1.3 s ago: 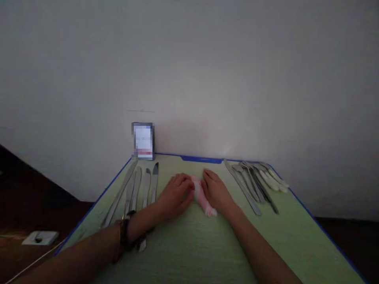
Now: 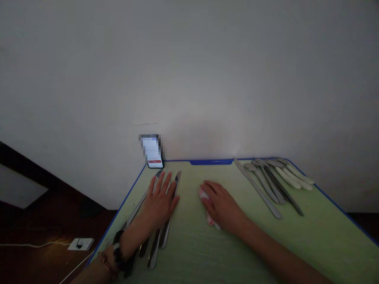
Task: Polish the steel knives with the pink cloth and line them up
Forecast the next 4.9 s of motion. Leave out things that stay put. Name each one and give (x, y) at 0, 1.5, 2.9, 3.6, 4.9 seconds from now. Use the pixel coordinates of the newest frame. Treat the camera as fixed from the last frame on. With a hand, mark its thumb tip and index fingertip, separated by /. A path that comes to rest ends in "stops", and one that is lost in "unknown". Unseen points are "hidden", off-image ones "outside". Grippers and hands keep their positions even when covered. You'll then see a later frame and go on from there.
pink and white cloth: (207, 207) (222, 195) (218, 175) (220, 172) (224, 170)
steel table knife: (171, 210) (194, 199) (200, 183) (207, 186) (212, 187)
left hand: (178, 195)/(176, 182) (185, 208)/(188, 210) (198, 192)/(197, 187) (201, 199)/(205, 196) (197, 190)/(202, 204)
right hand: (203, 196)/(200, 185) (216, 185)/(219, 180) (220, 174)/(221, 166) (229, 164)/(223, 162) (229, 163)/(226, 163)

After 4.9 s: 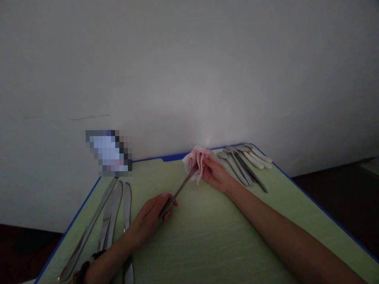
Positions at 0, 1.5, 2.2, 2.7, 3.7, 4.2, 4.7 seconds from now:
steel table knife: (181, 187) (185, 188) (187, 193) (187, 194) (189, 192) (193, 192) (192, 186)
left hand: (168, 191)/(176, 205) (176, 208)/(179, 195) (183, 229)/(196, 210) (182, 226)/(195, 211) (182, 240)/(196, 211) (181, 242)/(198, 219) (181, 229)/(197, 214)
right hand: (201, 155)/(199, 155) (197, 157)/(195, 158) (196, 158)/(194, 158) (195, 157)/(193, 159) (197, 157)/(195, 156) (197, 156)/(195, 156) (195, 157)/(192, 159)

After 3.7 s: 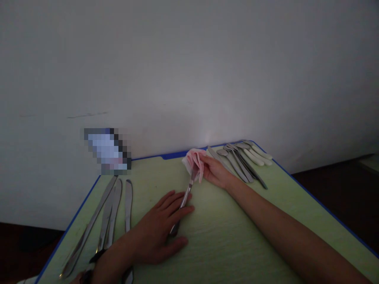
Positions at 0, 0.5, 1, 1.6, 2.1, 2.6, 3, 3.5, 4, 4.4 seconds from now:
pink and white cloth: (195, 163) (195, 163) (193, 165) (193, 166) (190, 169) (191, 170) (191, 170) (200, 160) (196, 163) (195, 164)
steel table knife: (189, 190) (192, 190) (191, 184) stops
left hand: (182, 237)/(196, 208) (181, 239)/(198, 216) (181, 226)/(197, 211) stops
right hand: (196, 155)/(195, 154) (197, 153)/(195, 154) (194, 155)/(192, 157) (194, 159)/(191, 159) (192, 160)/(190, 160) unknown

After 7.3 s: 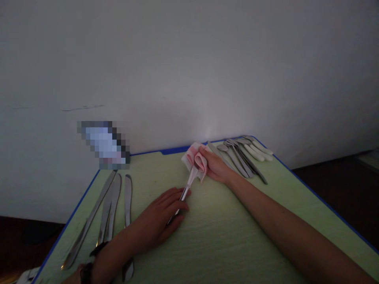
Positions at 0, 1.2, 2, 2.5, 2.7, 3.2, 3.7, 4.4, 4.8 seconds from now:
pink and white cloth: (195, 160) (193, 162) (195, 159) (190, 165) (190, 165) (190, 166) (190, 165) (196, 160) (193, 158)
steel table knife: (188, 185) (187, 183) (188, 183) (187, 183) (187, 183) (186, 184) (187, 184) (187, 186) (184, 178)
left hand: (181, 216)/(187, 213) (180, 214)/(190, 206) (180, 214)/(191, 206) (181, 214)/(191, 207) (181, 214)/(191, 207) (181, 214)/(191, 207) (183, 216)/(191, 207) (185, 218)/(188, 187) (144, 184)/(137, 167)

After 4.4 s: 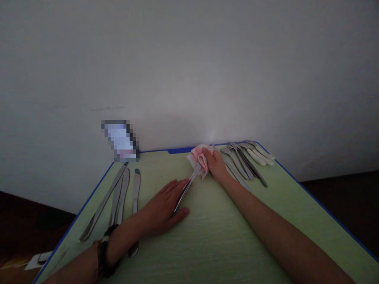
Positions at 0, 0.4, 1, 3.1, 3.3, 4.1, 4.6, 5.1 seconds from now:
pink and white cloth: (200, 159) (198, 157) (197, 156) (196, 155) (199, 151) (194, 154) (206, 148) (207, 149)
steel table knife: (190, 181) (188, 175) (187, 173) (195, 159) (197, 158) (195, 156) (197, 160) (198, 161)
left hand: (187, 209)/(191, 181) (152, 177)/(147, 161) (145, 185)/(139, 171) (188, 178)/(184, 181) (187, 176)/(188, 173) (186, 174)/(187, 175) (187, 175)/(188, 176) (186, 175)/(189, 168)
right hand: (204, 147)/(205, 158) (202, 145)/(205, 158) (201, 144)/(204, 157) (197, 145)/(200, 153) (204, 138)/(205, 149) (196, 144)/(199, 153) (220, 136)/(207, 139) (218, 140)/(212, 141)

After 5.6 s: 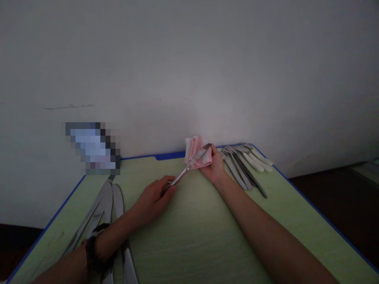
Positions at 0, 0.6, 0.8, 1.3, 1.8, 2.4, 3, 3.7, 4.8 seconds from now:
pink and white cloth: (198, 153) (193, 151) (191, 151) (189, 152) (195, 156) (192, 150) (197, 151) (198, 153) (191, 156)
steel table knife: (187, 168) (181, 163) (182, 162) (182, 165) (185, 168) (183, 166) (187, 168) (185, 171) (183, 170)
left hand: (175, 186)/(179, 183) (170, 178)/(172, 170) (170, 179)/(173, 173) (172, 182)/(175, 177) (174, 186)/(177, 180) (173, 185)/(176, 179) (175, 187)/(178, 180) (174, 188)/(177, 185) (174, 187)/(176, 186)
right hand: (207, 143)/(202, 142) (205, 147)/(202, 144) (201, 148)/(202, 145) (199, 143)/(199, 145) (202, 140)/(197, 144) (195, 146)/(197, 146) (205, 141)/(201, 141) (206, 138)/(199, 145) (197, 142)/(191, 150)

